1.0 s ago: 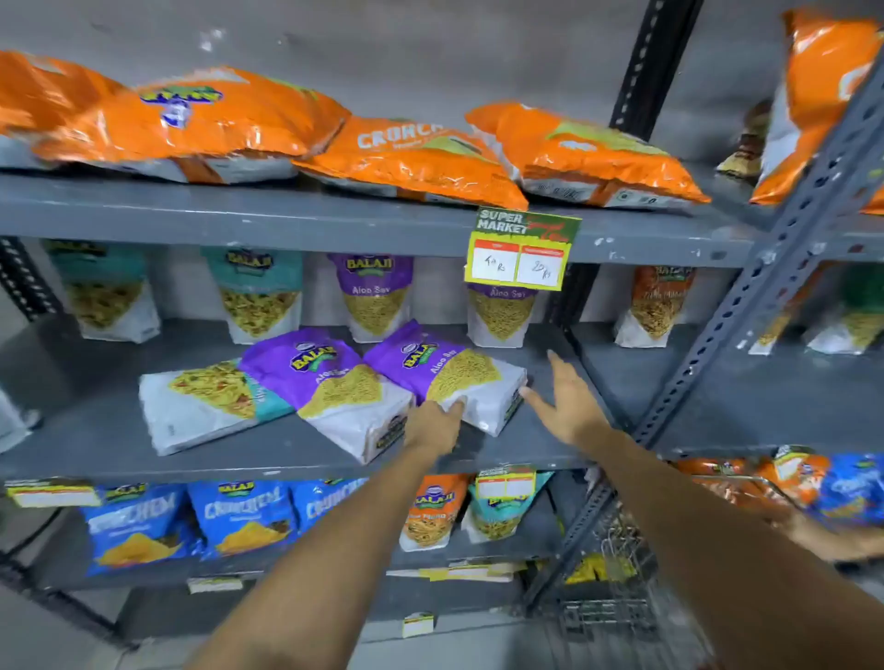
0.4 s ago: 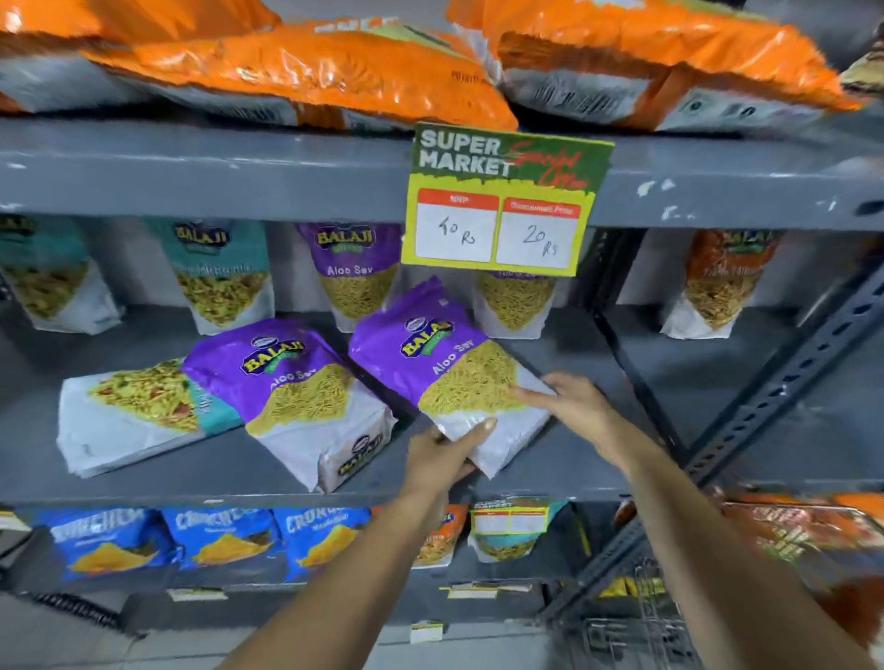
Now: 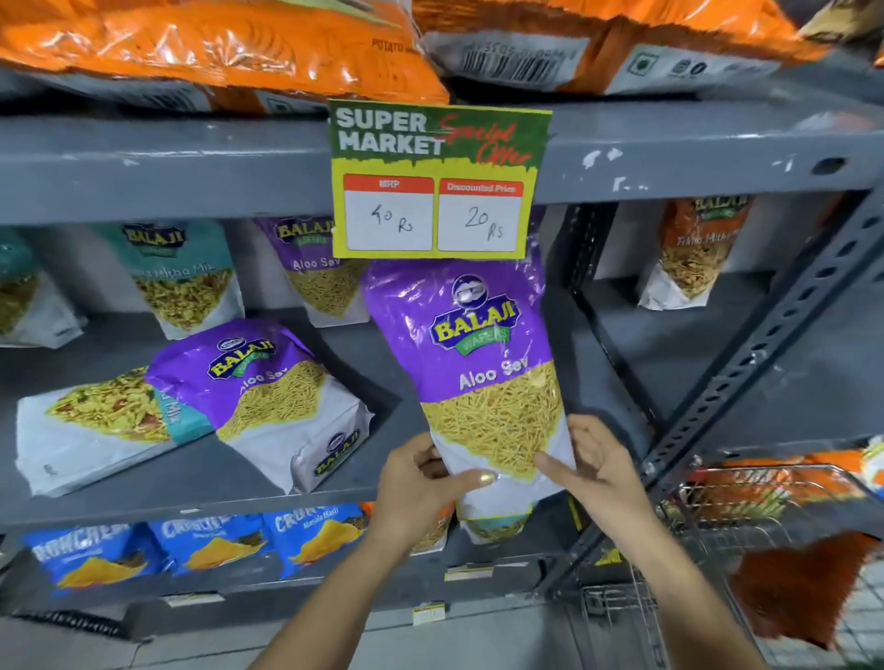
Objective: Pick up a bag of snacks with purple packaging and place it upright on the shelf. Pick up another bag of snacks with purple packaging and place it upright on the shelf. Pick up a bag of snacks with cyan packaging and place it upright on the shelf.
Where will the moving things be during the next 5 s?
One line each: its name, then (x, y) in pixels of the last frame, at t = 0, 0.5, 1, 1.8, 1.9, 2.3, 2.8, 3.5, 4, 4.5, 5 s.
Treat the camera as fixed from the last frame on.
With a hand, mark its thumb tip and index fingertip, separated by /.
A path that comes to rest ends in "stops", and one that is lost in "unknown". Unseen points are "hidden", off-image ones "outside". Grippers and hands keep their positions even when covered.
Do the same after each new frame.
purple Aloo Sev snack bag: (479, 373) (573, 309) stops
purple Aloo Sev snack bag: (265, 395) (265, 395) (268, 395) (353, 345) (374, 329) (398, 340) stops
cyan Khatta Mitha Mix snack bag: (110, 426) (110, 426) (110, 426) (110, 426) (110, 426) (110, 426) (117, 404) outside outside outside outside
left hand: (487, 485)/(471, 449) (518, 389)/(501, 358) (278, 412)/(259, 408) (328, 448)/(306, 411) (344, 420)/(321, 384) (324, 406)/(309, 371) (73, 384)/(69, 401) outside outside outside outside
right hand: (532, 466)/(550, 434) (557, 392)/(586, 364) (365, 387)/(384, 388) (401, 438)/(414, 397) (412, 414)/(425, 371) (414, 415)/(442, 371) (170, 409)/(196, 414) (46, 376)/(96, 352) outside outside/(30, 396) (104, 445)/(128, 402)

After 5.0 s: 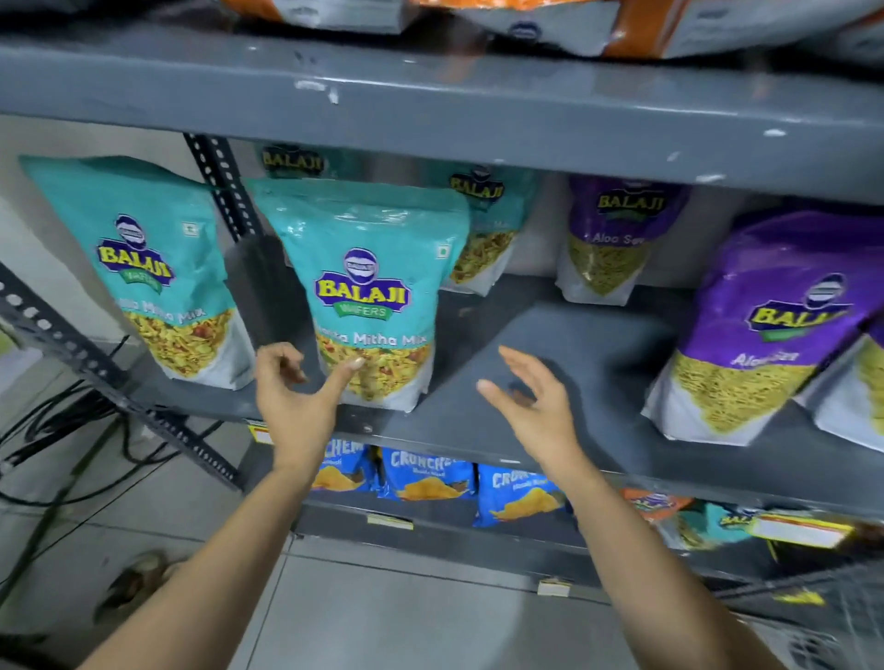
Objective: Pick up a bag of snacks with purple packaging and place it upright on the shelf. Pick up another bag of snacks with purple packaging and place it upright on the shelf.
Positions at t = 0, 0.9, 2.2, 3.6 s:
purple Aloo Sev snack bag: (854, 387) (854, 387) (854, 387) outside
purple Aloo Sev snack bag: (767, 332) (667, 336) (658, 330) (658, 330)
left hand: (354, 360)/(307, 362) (621, 403)/(612, 375) (607, 383)/(564, 371) outside
right hand: (478, 388)/(494, 351) (648, 434)/(682, 390) (707, 410)/(723, 369) outside

